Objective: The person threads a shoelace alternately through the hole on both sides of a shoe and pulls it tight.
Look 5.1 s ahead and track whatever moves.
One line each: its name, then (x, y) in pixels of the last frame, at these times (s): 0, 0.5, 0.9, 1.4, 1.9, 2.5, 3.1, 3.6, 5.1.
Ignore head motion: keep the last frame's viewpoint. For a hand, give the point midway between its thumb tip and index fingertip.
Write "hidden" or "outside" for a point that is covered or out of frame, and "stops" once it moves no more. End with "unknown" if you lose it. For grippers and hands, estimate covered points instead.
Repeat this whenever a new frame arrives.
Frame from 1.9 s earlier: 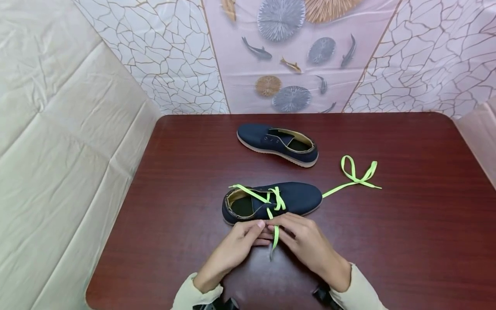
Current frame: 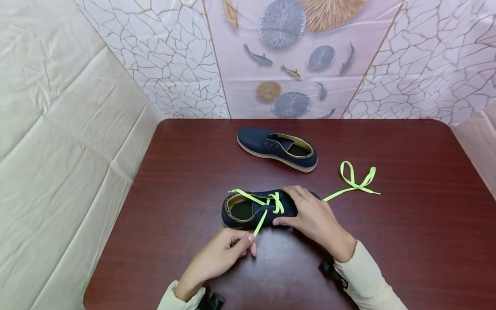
neon green shoelace: (272, 203) (273, 203) (273, 203) (272, 203) (273, 203) (273, 204) (271, 204) (262, 208) (266, 205)
left hand: (260, 245) (240, 221) (246, 195) (245, 190) (227, 186) (218, 183) (233, 196) (259, 196) (266, 189)
right hand: (281, 204) (282, 204) (284, 204) (285, 204) (286, 204) (286, 204) (280, 198) (262, 199) (276, 202)

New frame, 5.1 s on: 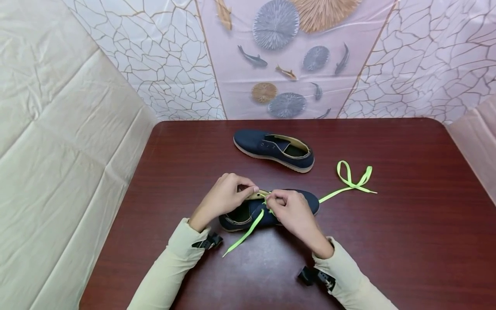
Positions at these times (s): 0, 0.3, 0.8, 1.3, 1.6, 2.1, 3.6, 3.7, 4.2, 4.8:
left hand: (263, 190) (262, 190) (262, 190) (263, 190) (262, 190) (260, 187) (217, 159) (218, 162) (224, 170) (252, 208)
right hand: (272, 203) (273, 204) (274, 204) (272, 203) (270, 202) (270, 200) (289, 196) (289, 197) (294, 199) (292, 207)

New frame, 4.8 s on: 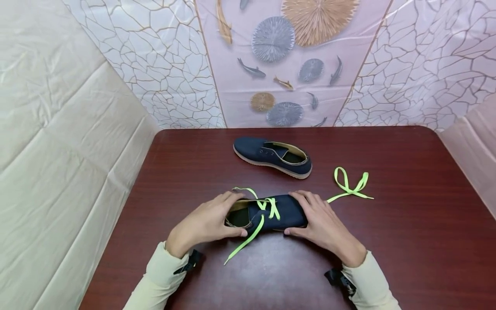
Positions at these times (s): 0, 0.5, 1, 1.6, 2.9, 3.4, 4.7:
navy blue shoe: (270, 214) (270, 214) (265, 210) (223, 190) (212, 184) (208, 187) (208, 187)
navy blue shoe: (272, 157) (272, 157) (272, 157) (272, 157) (272, 156) (276, 162) (264, 178)
left hand: (251, 212) (252, 216) (241, 213) (204, 198) (211, 178) (254, 187) (272, 196)
right hand: (290, 211) (294, 211) (291, 206) (304, 174) (299, 162) (300, 169) (283, 190)

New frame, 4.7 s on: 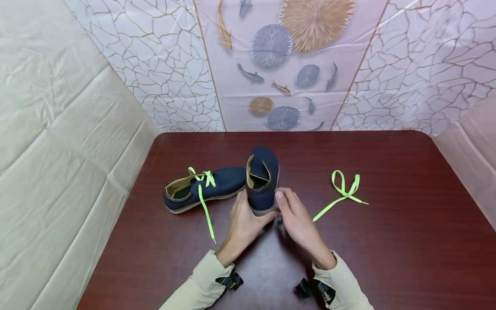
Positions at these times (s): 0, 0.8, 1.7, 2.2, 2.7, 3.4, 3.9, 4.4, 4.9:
navy blue shoe: (263, 179) (262, 203) (266, 228) (265, 236) stops
neon green shoelace: (346, 193) (346, 193) (346, 193) (346, 193) (346, 193) (344, 192) (345, 194) (335, 206) (332, 226)
left hand: (270, 197) (248, 215) (243, 230) (236, 240) (240, 231) (271, 238) (277, 238) stops
right hand: (280, 192) (295, 191) (306, 229) (305, 231) (319, 216) (319, 217) (325, 218) (317, 227) (289, 256)

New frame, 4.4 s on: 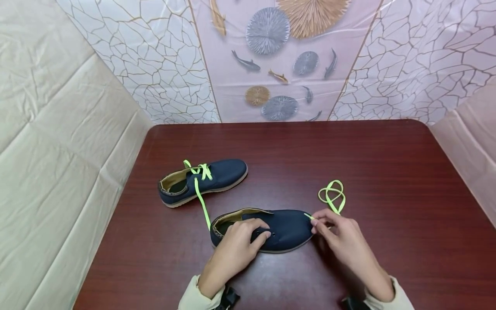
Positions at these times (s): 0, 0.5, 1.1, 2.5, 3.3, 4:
neon green shoelace: (333, 198) (331, 218) (329, 222) (333, 223) (322, 222) (297, 241)
left hand: (275, 231) (276, 231) (277, 234) (278, 227) (275, 184) (272, 169)
right hand: (315, 219) (287, 248) (279, 249) (286, 229) (275, 208) (273, 189)

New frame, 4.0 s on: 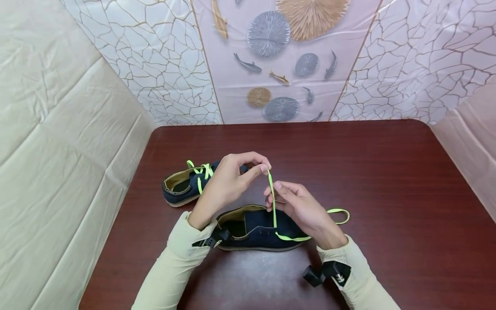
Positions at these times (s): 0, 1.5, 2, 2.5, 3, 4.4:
neon green shoelace: (298, 239) (321, 224) (322, 224) (322, 225) (323, 226) (275, 216)
left hand: (273, 168) (274, 202) (273, 201) (272, 201) (276, 202) (275, 143)
right hand: (274, 188) (281, 216) (278, 218) (277, 214) (276, 213) (285, 212)

